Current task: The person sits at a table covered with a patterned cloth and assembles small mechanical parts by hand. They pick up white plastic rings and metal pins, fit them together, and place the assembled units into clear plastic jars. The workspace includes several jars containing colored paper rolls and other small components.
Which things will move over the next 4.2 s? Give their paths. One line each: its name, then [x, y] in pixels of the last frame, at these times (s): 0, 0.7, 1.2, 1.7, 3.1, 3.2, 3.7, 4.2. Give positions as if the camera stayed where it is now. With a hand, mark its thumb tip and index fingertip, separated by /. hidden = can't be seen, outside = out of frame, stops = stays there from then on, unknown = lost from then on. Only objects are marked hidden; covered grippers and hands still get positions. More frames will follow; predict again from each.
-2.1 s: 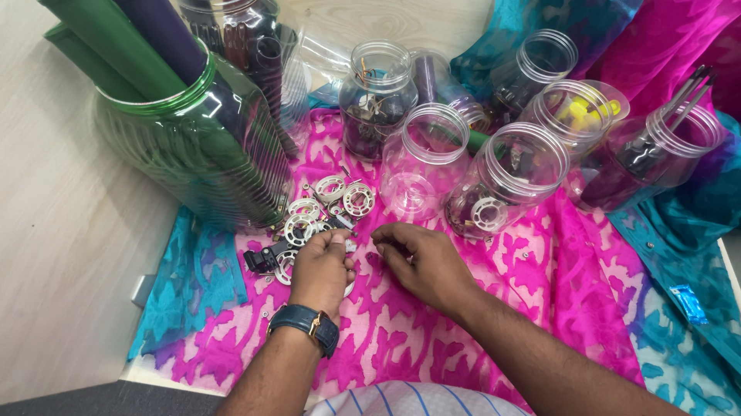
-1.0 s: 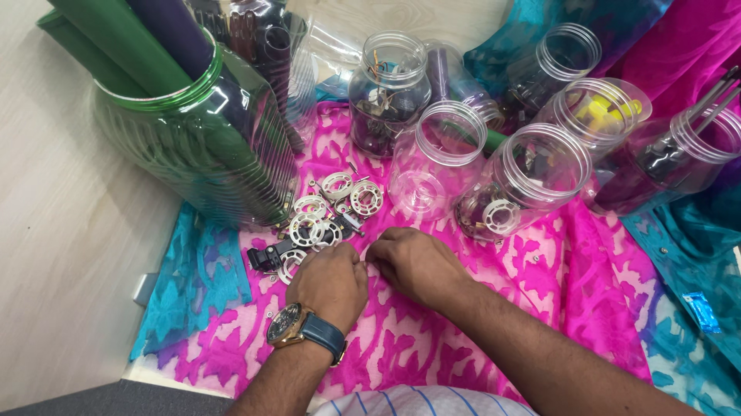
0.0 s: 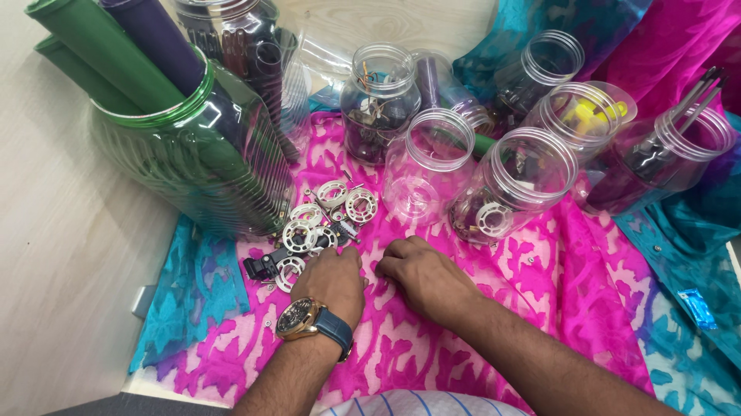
left hand: [362, 280]/[350, 264] [353, 288]/[347, 272] [349, 277]/[350, 275] [346, 271]/[350, 273] [360, 258]/[362, 253] [362, 260]/[364, 252] [370, 254]/[377, 238] [388, 250]/[383, 239]
right hand: [397, 279]/[379, 266] [405, 277]/[384, 268] [387, 273]/[385, 264] [393, 266]/[384, 257] [401, 271]/[395, 257] [401, 270]/[396, 256] [411, 264]/[399, 254] [411, 274]/[399, 258]

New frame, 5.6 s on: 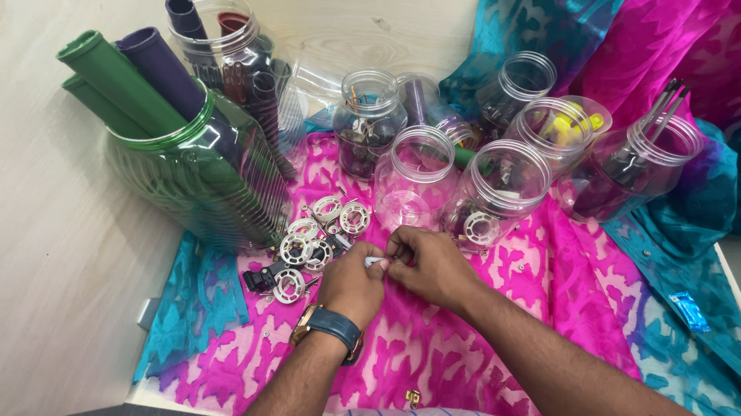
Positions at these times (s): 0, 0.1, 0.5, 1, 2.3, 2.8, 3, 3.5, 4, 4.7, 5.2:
small white ribbed plastic pieces: [373, 262] [376, 263] [387, 261] [413, 271] [333, 279] [335, 280] [334, 276] [319, 279] [309, 300] [317, 300] [339, 291]
left hand: [383, 262]/[377, 257] [386, 263]/[380, 258] [403, 256]/[400, 252] [409, 253]/[414, 254] [337, 245]/[335, 261] [339, 246]/[338, 259] [338, 242]/[339, 255] [324, 253]/[328, 254] [307, 274]/[312, 276] [317, 274]/[321, 271] [340, 266]/[348, 261]
right hand: [392, 265]/[394, 253] [392, 266]/[395, 254] [407, 264]/[403, 256] [429, 260]/[422, 249] [390, 258]/[394, 247] [376, 279]/[380, 269] [371, 279]/[372, 268] [361, 266]/[367, 256] [359, 263]/[365, 256] [349, 269]/[348, 259] [370, 275]/[370, 263]

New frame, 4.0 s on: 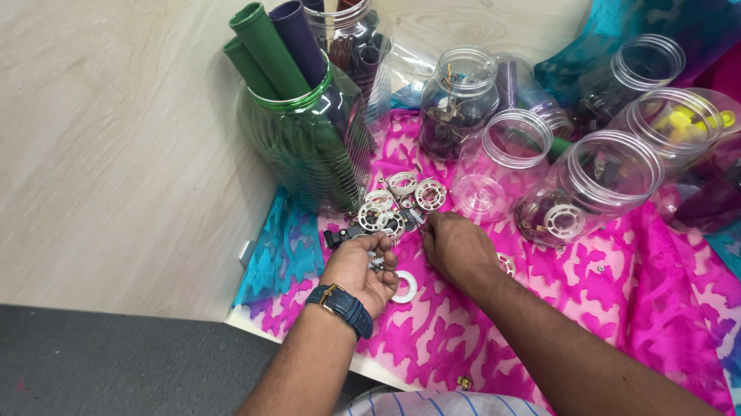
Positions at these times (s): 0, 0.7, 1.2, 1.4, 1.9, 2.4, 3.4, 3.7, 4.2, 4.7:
small white ribbed plastic pieces: [376, 261] [384, 262] [406, 257] [434, 261] [503, 266] [512, 268] [521, 247] [555, 188] [633, 155] [620, 159]
thin metal pin: hidden hidden [433, 228] [459, 231] [527, 236] [535, 246] [549, 222] hidden hidden hidden
left hand: [378, 236]/[382, 239] [386, 238]/[391, 236] [410, 234]/[417, 230] [435, 237]/[444, 229] [514, 231]/[525, 242] [520, 238]/[529, 247] [540, 223]/[550, 227] [596, 178]/[590, 182] [668, 149]/[655, 145] [653, 160]/[637, 152]
right hand: [427, 234]/[433, 229] [417, 239]/[416, 229] [439, 246]/[440, 235] [469, 244]/[465, 239] [534, 251]/[528, 249] [553, 243]/[543, 236] [573, 225]/[571, 208] [664, 182]/[688, 169] [664, 169]/[693, 153] [663, 169]/[687, 152]

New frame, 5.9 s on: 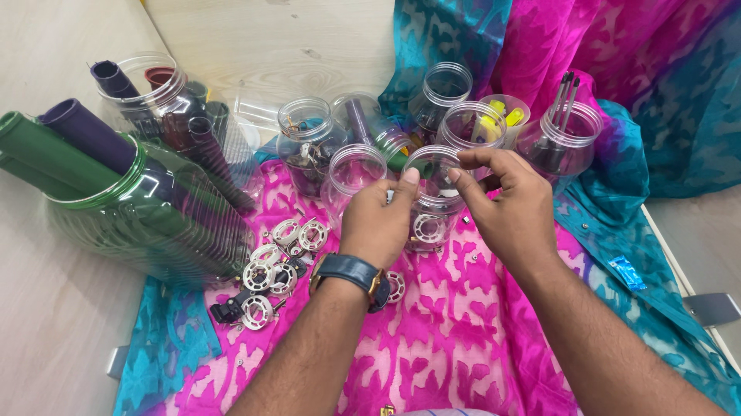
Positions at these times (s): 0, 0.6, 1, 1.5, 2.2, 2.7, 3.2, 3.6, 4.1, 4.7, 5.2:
small white ribbed plastic pieces: [390, 195] [362, 253] [349, 280] [336, 280] [314, 292] hidden hidden hidden hidden [350, 282] [329, 284]
short dark metal pin: hidden hidden hidden [383, 330] hidden hidden hidden [380, 257] [382, 256] [383, 250] hidden
left hand: [416, 170]/[414, 194] [399, 281]/[375, 255] [358, 274]/[356, 260] [350, 276]/[349, 273] [327, 281]/[323, 285] [332, 285]/[333, 282] [354, 291]/[356, 290] [361, 293]/[348, 286] [360, 298]/[345, 284] [353, 288]/[356, 280] [346, 288]/[343, 285]
right hand: [452, 175]/[461, 156] [393, 268]/[389, 262] [407, 265]/[404, 253] [400, 286]/[391, 282] [379, 331]/[373, 325] [378, 328]/[381, 317] [387, 269]/[394, 271] [381, 247]/[388, 253] [384, 246]/[388, 252] [386, 241]/[384, 236] [380, 292]/[383, 288]

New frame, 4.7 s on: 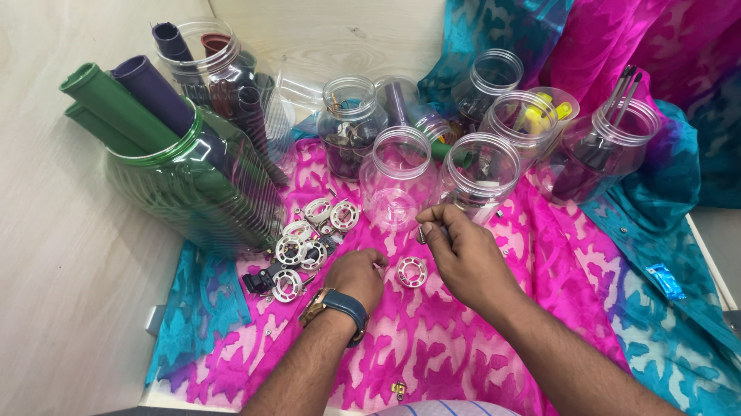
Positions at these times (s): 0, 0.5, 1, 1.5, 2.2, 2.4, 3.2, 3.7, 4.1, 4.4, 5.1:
small white ribbed plastic pieces: [377, 266] [358, 265] [362, 267] [363, 276] [348, 281] [341, 273] [356, 148] [366, 151] [373, 153] [364, 151] [393, 130]
left hand: [380, 272]/[384, 264] [374, 271]/[372, 268] [382, 271]/[375, 268] [383, 280]/[378, 276] [369, 276]/[363, 270] [362, 263]/[359, 258] [384, 124]/[376, 114] [387, 141]/[387, 133] [388, 140]/[383, 127] [381, 137]/[363, 120] [391, 139]/[379, 124]
right hand: [425, 225]/[421, 221] [411, 277]/[412, 273] [409, 310]/[422, 299] [414, 301]/[419, 285] [390, 305]/[385, 292] [383, 297]/[384, 288] [415, 132]/[422, 131] [393, 138]/[405, 134] [397, 139]/[410, 130] [415, 135]/[424, 131] [410, 134]/[421, 121]

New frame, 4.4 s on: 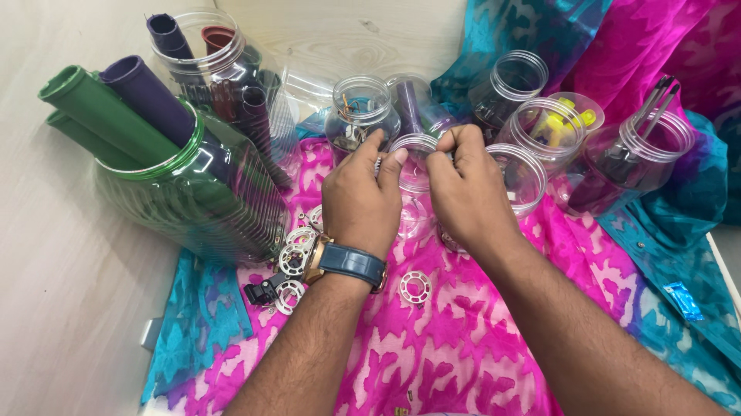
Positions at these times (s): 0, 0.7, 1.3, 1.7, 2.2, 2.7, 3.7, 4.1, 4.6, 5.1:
white spoked plastic ring: [415, 287] [415, 287] [415, 287] [415, 287] [415, 287] [407, 291] [403, 286] [394, 285] [386, 284] [385, 273]
small white ribbed plastic pieces: [379, 165] [412, 145] [419, 146] [424, 145] hidden hidden hidden hidden hidden hidden
left hand: [398, 151]/[378, 131] [409, 156]/[397, 138] [413, 158]/[414, 136] [417, 156]/[421, 132] [372, 216]/[361, 204] [339, 333]/[326, 292] [319, 310]/[331, 286] [322, 309]/[327, 283] [333, 299]/[338, 279] [323, 288]/[343, 273]
right hand: [435, 150]/[444, 145] [431, 151]/[443, 136] [431, 152]/[434, 130] [432, 151]/[435, 122] [405, 248]/[406, 228] [409, 310]/[399, 278] [414, 307]/[400, 275] [409, 305]/[398, 276] [402, 304]/[391, 287] [395, 295]/[393, 271]

